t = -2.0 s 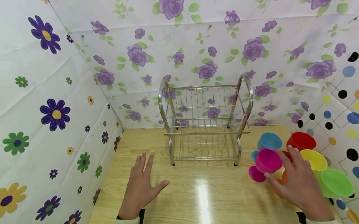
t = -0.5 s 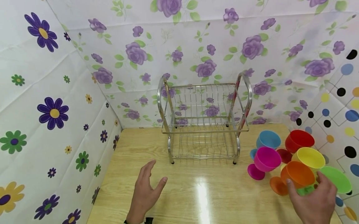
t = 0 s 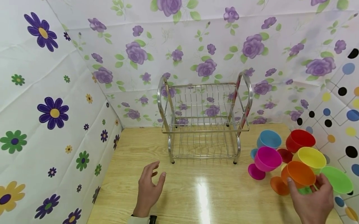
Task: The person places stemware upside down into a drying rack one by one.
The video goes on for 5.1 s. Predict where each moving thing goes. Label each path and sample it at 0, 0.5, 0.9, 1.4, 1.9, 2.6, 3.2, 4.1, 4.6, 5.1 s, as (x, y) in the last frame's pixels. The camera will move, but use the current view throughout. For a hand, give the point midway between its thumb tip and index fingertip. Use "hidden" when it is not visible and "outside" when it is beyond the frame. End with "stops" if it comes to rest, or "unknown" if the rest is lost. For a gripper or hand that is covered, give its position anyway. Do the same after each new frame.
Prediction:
orange plastic goblet: (294, 177) (294, 177) (293, 175) (293, 174) (294, 175) (294, 175) (279, 168) (251, 162) (245, 165) (234, 166)
left hand: (161, 165) (165, 158) (166, 151) (168, 148) (169, 148) (169, 148) (169, 148) (169, 148) (175, 152) (189, 158)
right hand: (302, 174) (299, 172) (298, 172) (297, 172) (299, 172) (299, 171) (280, 165) (251, 164) (242, 165) (231, 166)

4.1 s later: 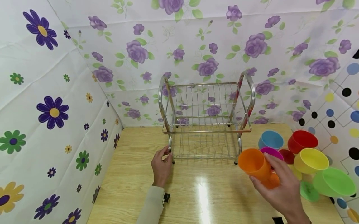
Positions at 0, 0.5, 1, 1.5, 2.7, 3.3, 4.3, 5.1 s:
orange plastic goblet: (257, 166) (247, 167) (236, 167) (228, 171) (223, 183) (222, 176) (224, 166) (225, 167)
left hand: (169, 149) (176, 153) (190, 159) (201, 168) (212, 176) (208, 172) (203, 168) (203, 169)
right hand: (253, 165) (244, 166) (233, 167) (224, 171) (213, 184) (215, 178) (231, 163) (227, 163)

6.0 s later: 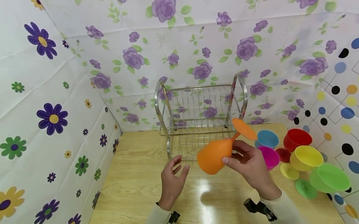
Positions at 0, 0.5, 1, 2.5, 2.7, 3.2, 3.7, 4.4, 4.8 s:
orange plastic goblet: (220, 152) (210, 135) (199, 119) (177, 109) stops
left hand: (184, 159) (171, 152) (168, 148) stops
right hand: (222, 148) (211, 132) (199, 117) (175, 109) (175, 109) (178, 108) (191, 103) (228, 117) (249, 133)

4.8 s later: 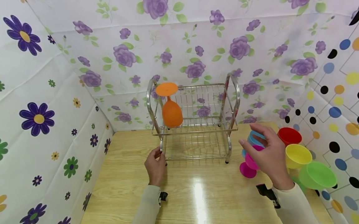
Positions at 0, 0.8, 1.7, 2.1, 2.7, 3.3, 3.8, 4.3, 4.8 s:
pink plastic goblet: (251, 162) (251, 162) (253, 159) (254, 159) (254, 160) (240, 161) (225, 169) (209, 174) (207, 177)
left hand: (161, 148) (161, 148) (161, 148) (161, 148) (160, 149) (166, 156) (184, 164) (197, 168) (199, 169)
right hand: (241, 132) (259, 154) (255, 157) (256, 157) (256, 156) (243, 158) (226, 168) (210, 171) (204, 174)

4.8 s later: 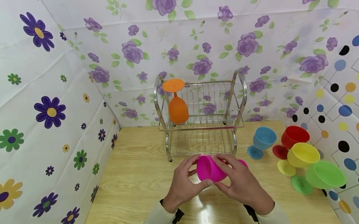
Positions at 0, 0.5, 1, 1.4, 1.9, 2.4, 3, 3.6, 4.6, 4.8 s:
pink plastic goblet: (215, 169) (214, 172) (216, 170) (216, 164) (218, 160) (222, 161) (222, 161) (224, 153) (219, 115) (213, 108)
left hand: (205, 165) (205, 166) (203, 165) (199, 162) (200, 161) (201, 162) (202, 161) (185, 154) (168, 145) (167, 144)
right hand: (209, 170) (208, 173) (209, 171) (216, 165) (224, 161) (223, 161) (223, 159) (226, 151) (217, 115) (212, 108)

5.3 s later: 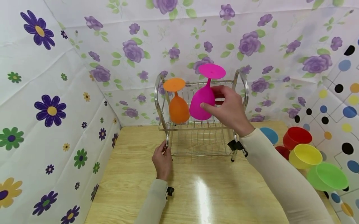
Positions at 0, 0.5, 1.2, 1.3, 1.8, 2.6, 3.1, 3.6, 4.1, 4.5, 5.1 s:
right hand: (203, 97) (202, 100) (201, 104) (201, 104) (205, 101) (244, 115) (281, 138) (314, 160) (336, 173) (337, 179) (324, 180)

